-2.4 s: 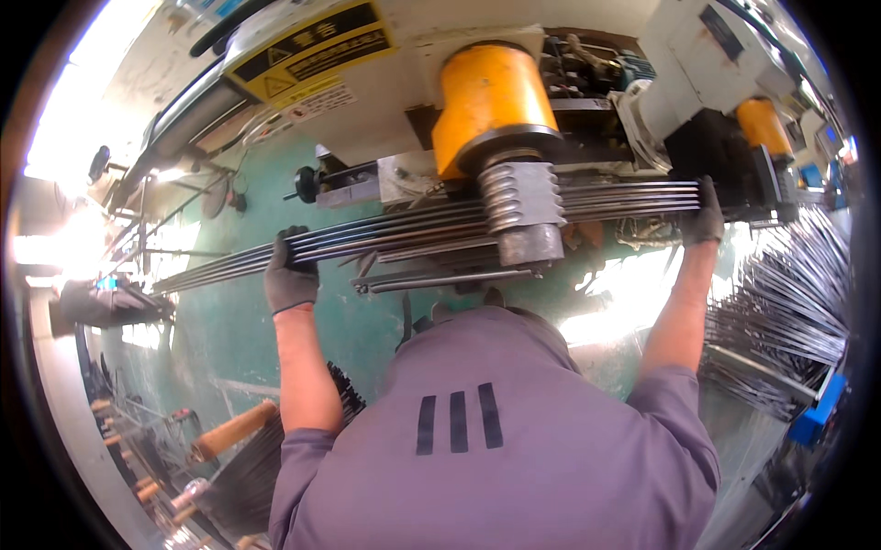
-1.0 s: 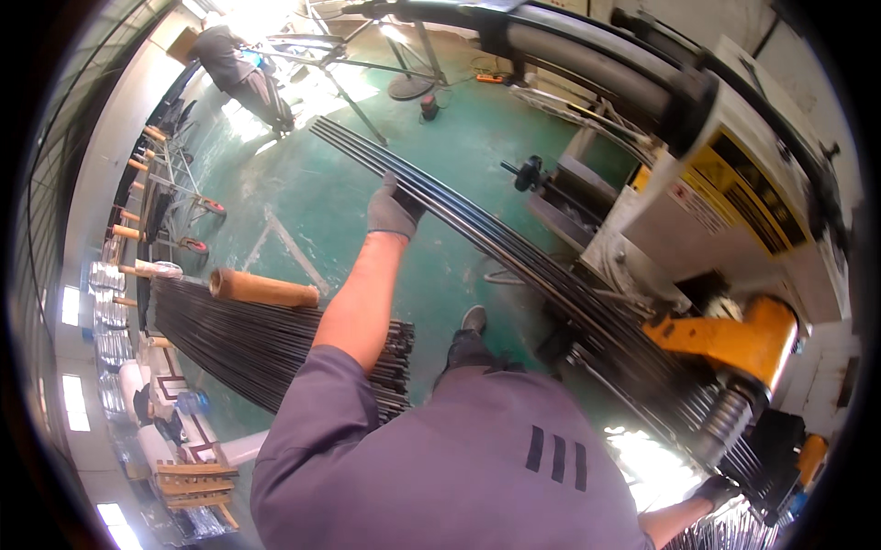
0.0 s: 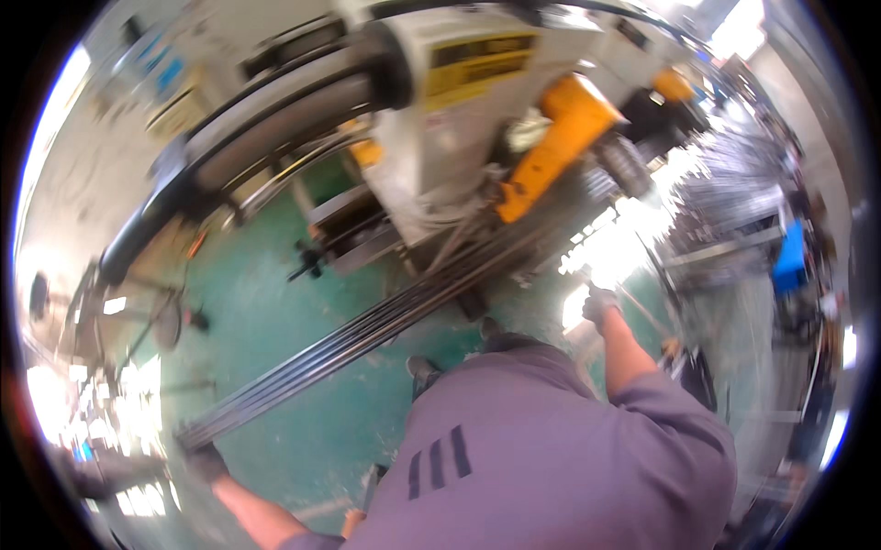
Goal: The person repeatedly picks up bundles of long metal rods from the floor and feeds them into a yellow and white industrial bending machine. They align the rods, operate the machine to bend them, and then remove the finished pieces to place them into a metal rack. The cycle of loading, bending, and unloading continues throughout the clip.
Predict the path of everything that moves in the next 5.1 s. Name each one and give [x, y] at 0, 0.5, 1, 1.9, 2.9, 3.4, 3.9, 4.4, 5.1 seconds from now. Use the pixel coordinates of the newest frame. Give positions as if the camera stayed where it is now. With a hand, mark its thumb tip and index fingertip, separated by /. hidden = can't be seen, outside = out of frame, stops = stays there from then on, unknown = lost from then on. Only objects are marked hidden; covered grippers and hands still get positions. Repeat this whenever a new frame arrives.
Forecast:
bundle of long metal rods: [509, 247] [603, 179] [603, 179] [603, 179] [609, 155] [570, 150] [584, 146] [616, 153] [621, 151]
left hand: [187, 435]/[184, 422] [279, 423]/[273, 409] [453, 333]/[448, 333] [536, 285]/[529, 285] [363, 333]/[362, 314] [322, 295]/[299, 285] outside/[243, 33] outside outside
right hand: [586, 293]/[585, 293] [583, 317]/[581, 314] [605, 284]/[604, 290] [601, 237]/[600, 245] [646, 125]/[640, 123] [640, 123]/[638, 124] stops

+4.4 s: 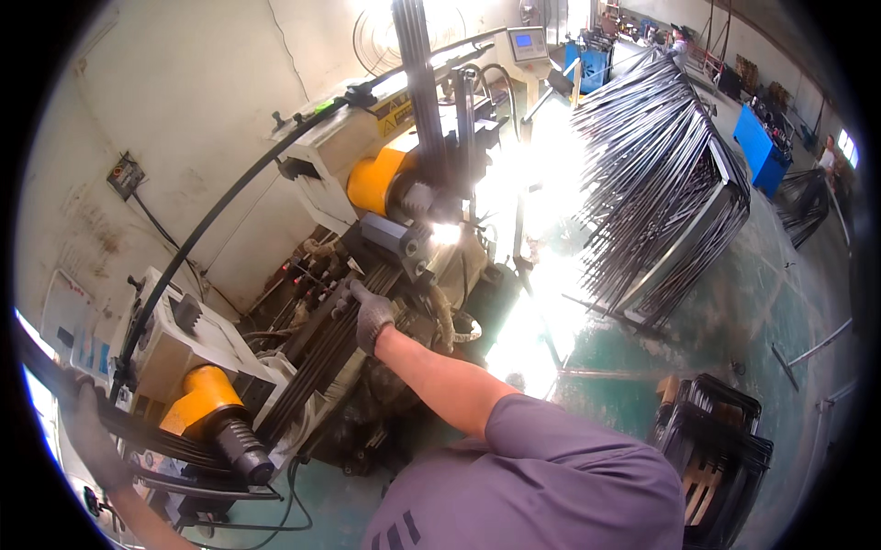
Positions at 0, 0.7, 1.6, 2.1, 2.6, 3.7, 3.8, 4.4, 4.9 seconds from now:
bundle of long metal rods: [330, 351] [328, 348] [325, 358] [345, 354] [340, 359] [516, 368] [579, 341] [732, 233] [735, 201]
left hand: [80, 389]/[74, 374] [83, 387]/[74, 366] [64, 374]/[65, 362] [89, 417]/[82, 398] [88, 420]/[84, 404] outside outside/[211, 542] [587, 393]/[590, 388] [630, 336]/[620, 337]
right hand: [354, 279]/[347, 284] [355, 279]/[348, 288] [351, 283]/[345, 291] [361, 296]/[358, 296] [362, 298]/[360, 298] [525, 317]/[519, 325] [586, 303]/[578, 311] [725, 200]/[726, 205] [709, 198]/[721, 192]

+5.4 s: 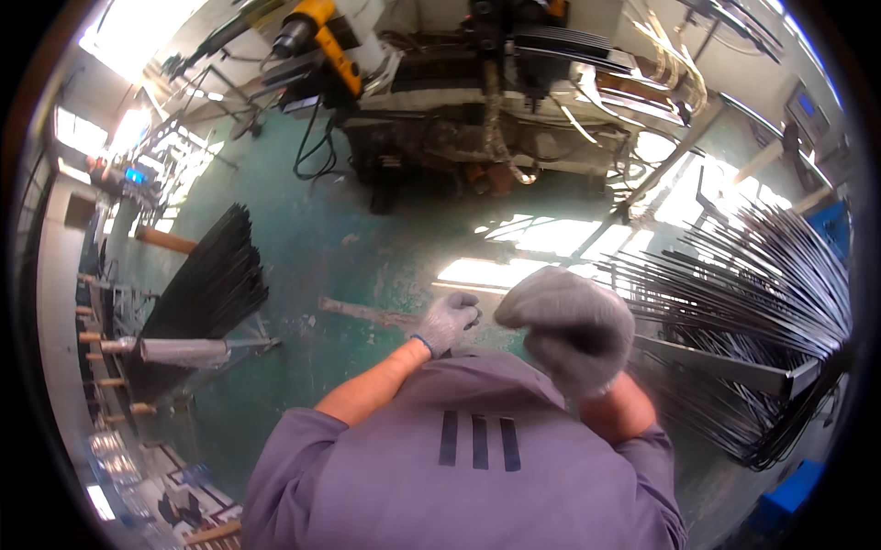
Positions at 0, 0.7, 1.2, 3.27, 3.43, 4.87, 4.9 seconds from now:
bundle of long metal rods: hidden hidden [206, 308] [219, 311] [213, 310] [306, 117] [307, 109]
left hand: [472, 313]/[474, 304] [327, 340]/[332, 340] [268, 340]/[273, 339] [211, 317]/[221, 309] [203, 307]/[208, 302] [200, 141]/[204, 134] [206, 138]/[209, 131]
right hand: [539, 327]/[534, 317] [216, 262]/[209, 260] [260, 271]/[255, 254] [328, 219]/[340, 211] [352, 241]/[361, 231] [467, 96]/[453, 94] [448, 92]/[439, 91]

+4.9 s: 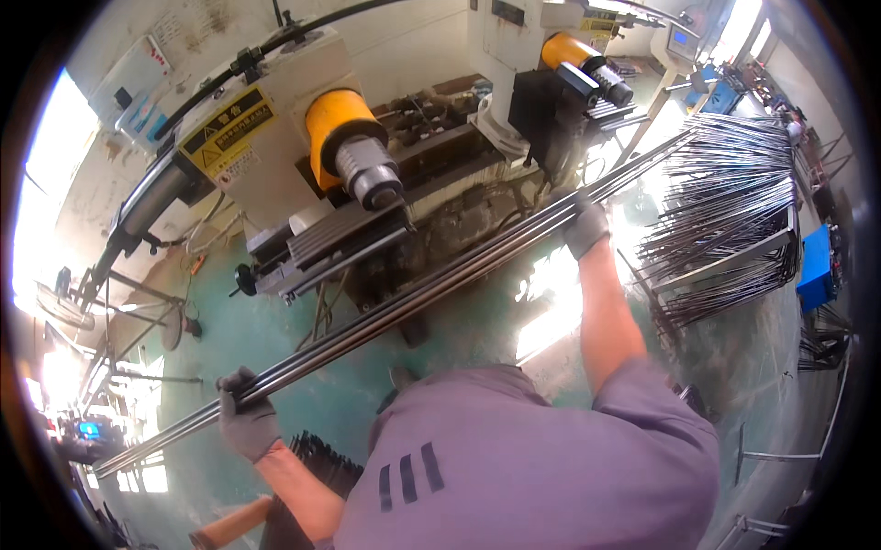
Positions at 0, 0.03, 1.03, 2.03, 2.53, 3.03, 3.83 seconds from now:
bundle of long metal rods: [440, 285] [431, 274] [430, 179] [401, 207] [380, 224] [338, 254] [314, 286]
left hand: [222, 394]/[220, 380] [226, 384]/[225, 372] [226, 296]/[233, 285] [213, 311]/[218, 300] [266, 279]/[280, 273] [210, 339]/[218, 322] [147, 389]/[148, 384]
right hand: [579, 190]/[564, 192] [566, 192]/[552, 193] [547, 120]/[542, 123] [541, 130]/[536, 133] [512, 150]/[507, 149] [550, 143]/[548, 133] [508, 331]/[511, 320]

